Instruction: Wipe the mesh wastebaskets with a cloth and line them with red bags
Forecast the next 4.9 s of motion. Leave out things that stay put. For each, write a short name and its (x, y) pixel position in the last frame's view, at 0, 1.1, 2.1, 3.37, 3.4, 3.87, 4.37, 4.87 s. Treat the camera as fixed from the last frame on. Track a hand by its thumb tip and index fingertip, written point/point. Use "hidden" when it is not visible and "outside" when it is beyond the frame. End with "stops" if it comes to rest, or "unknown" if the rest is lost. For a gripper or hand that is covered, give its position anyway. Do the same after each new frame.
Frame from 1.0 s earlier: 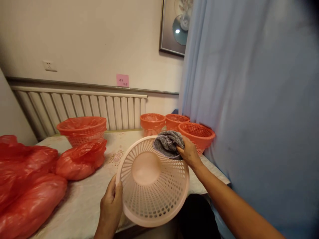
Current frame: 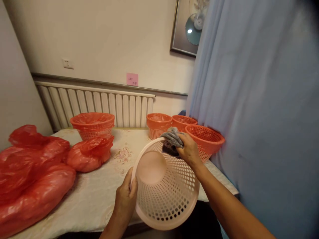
pale pink mesh wastebasket: (162, 181) (150, 174) (148, 182) (133, 172) (134, 170) (151, 164) stops
grey cloth with purple trim: (172, 141) (179, 163) (180, 185) (157, 203) (157, 204) (158, 161) (157, 161) (165, 155)
left hand: (135, 177)/(136, 167) (120, 176)/(121, 168) (111, 194)/(112, 187) (153, 167)/(153, 162) (152, 167)/(152, 162) (157, 176)/(159, 167) (155, 182)/(157, 180) (156, 185)/(160, 183)
right hand: (177, 144)/(173, 136) (187, 158)/(184, 153) (187, 183)/(190, 181) (160, 216)/(153, 206) (163, 212)/(157, 202) (162, 166)/(158, 154) (164, 169)/(156, 162) (169, 166)/(163, 157)

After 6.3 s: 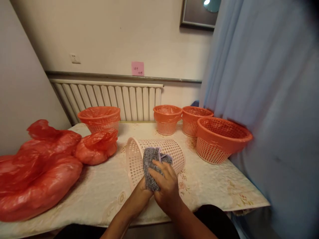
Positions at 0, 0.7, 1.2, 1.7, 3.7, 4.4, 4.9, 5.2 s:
pale pink mesh wastebasket: (153, 164) (151, 167) (154, 167) stops
grey cloth with purple trim: (154, 166) (173, 152) (162, 159) (185, 155) (156, 164) (186, 155) (153, 169) (183, 154)
left hand: (158, 184)/(160, 167) (152, 209)/(165, 189) (150, 212)/(164, 192) (155, 209)/(162, 188) (151, 212)/(162, 189) (156, 188)/(156, 167) (160, 188)/(164, 174) (154, 208)/(165, 187)
right hand: (159, 178)/(150, 167) (176, 163)/(171, 152) (169, 170)/(161, 159) (189, 159)/(185, 150) (165, 177)/(155, 166) (190, 159)/(185, 152) (156, 184)/(147, 175) (187, 158)/(182, 150)

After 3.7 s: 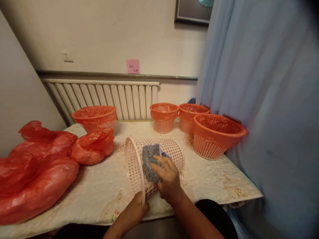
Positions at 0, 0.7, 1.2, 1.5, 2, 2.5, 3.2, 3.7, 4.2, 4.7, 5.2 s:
pale pink mesh wastebasket: (152, 165) (151, 168) (150, 164) (150, 166) (152, 166) (152, 168) (151, 169) (152, 167) (152, 168) (152, 168) (155, 171)
grey cloth with purple trim: (152, 161) (182, 152) (149, 167) (179, 151) (149, 167) (183, 152) (179, 151) (161, 155) (174, 151) (168, 152) (186, 153)
left hand: (147, 209)/(159, 186) (151, 185)/(152, 165) (156, 185)/(160, 172) (150, 205)/(162, 184) (147, 206)/(159, 186) (143, 215)/(154, 194) (159, 186)/(161, 166) (158, 191)/(164, 176) (149, 209)/(161, 185) (146, 211)/(158, 191) (153, 196)/(155, 171)
right hand: (161, 174)/(151, 164) (186, 156)/(182, 149) (152, 182)/(142, 173) (183, 155)/(178, 147) (156, 185)/(144, 172) (186, 154)/(182, 147) (182, 158)/(177, 150) (168, 166)/(159, 157) (178, 160)/(172, 151) (174, 161)/(167, 152) (191, 156)/(186, 148)

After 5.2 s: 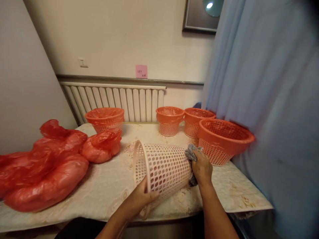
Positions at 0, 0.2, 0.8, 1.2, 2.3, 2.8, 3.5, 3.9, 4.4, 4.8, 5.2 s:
grey cloth with purple trim: (191, 157) (190, 156) (169, 157) (188, 155) (189, 156) (189, 156) (183, 154) (157, 165) (186, 153) (166, 157) (191, 156)
left hand: (160, 194)/(161, 171) (163, 184)/(164, 165) (167, 196)/(170, 178) (157, 214)/(168, 192) (157, 224)/(168, 197) (157, 225)/(168, 199) (164, 187)/(165, 174) (165, 189)/(168, 171) (163, 199)/(169, 182) (156, 203)/(167, 189) (155, 209)/(162, 185)
right hand: (196, 159)/(191, 151) (193, 159)/(188, 151) (175, 168)/(168, 158) (192, 160)/(187, 151) (192, 160)/(188, 152) (191, 160)/(188, 152) (186, 162)/(182, 153) (165, 177)/(154, 168) (189, 161)/(184, 152) (172, 167)/(164, 160) (197, 159)/(191, 151)

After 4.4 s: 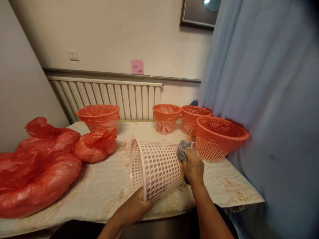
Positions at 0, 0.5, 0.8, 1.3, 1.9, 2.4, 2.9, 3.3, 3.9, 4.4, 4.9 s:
pale pink mesh wastebasket: (156, 169) (156, 168) (157, 170) (157, 171) (158, 169) (157, 166) (155, 168) (149, 167) (152, 168) (148, 168) (149, 167)
grey cloth with purple trim: (183, 151) (163, 156) (189, 154) (167, 156) (188, 154) (154, 166) (186, 154) (172, 154) (183, 153) (175, 154) (170, 153)
left hand: (160, 199)/(166, 182) (153, 204)/(165, 188) (152, 210)/(159, 184) (159, 184)/(161, 166) (159, 197)/(164, 181) (152, 204)/(162, 188) (158, 210)/(162, 182) (164, 183)/(167, 166) (156, 212)/(163, 190) (159, 183)/(161, 166) (155, 199)/(160, 179)
right hand: (187, 159)/(181, 150) (169, 166)/(161, 159) (194, 157)/(188, 150) (171, 167)/(164, 159) (193, 156)/(187, 149) (161, 179)/(150, 170) (190, 157)/(186, 150) (176, 162)/(170, 154) (186, 156)/(181, 150) (179, 161)/(173, 153) (176, 161)/(168, 153)

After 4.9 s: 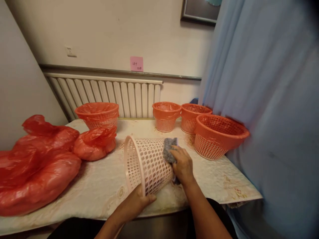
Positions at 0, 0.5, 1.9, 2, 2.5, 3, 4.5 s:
grey cloth with purple trim: (170, 151) (179, 153) (169, 174) (173, 173) (176, 172) (176, 173) (173, 184)
left hand: (155, 196)/(160, 177) (154, 177)/(154, 159) (156, 195)/(159, 180) (154, 189)/(155, 176) (149, 182)/(146, 170) (147, 182)/(142, 168) (166, 187)/(172, 170)
right hand: (176, 159)/(168, 151) (183, 157)/(177, 150) (171, 167)/(167, 157) (177, 160)/(176, 151) (180, 157)/(178, 149) (180, 158)/(178, 150) (175, 167)/(175, 165)

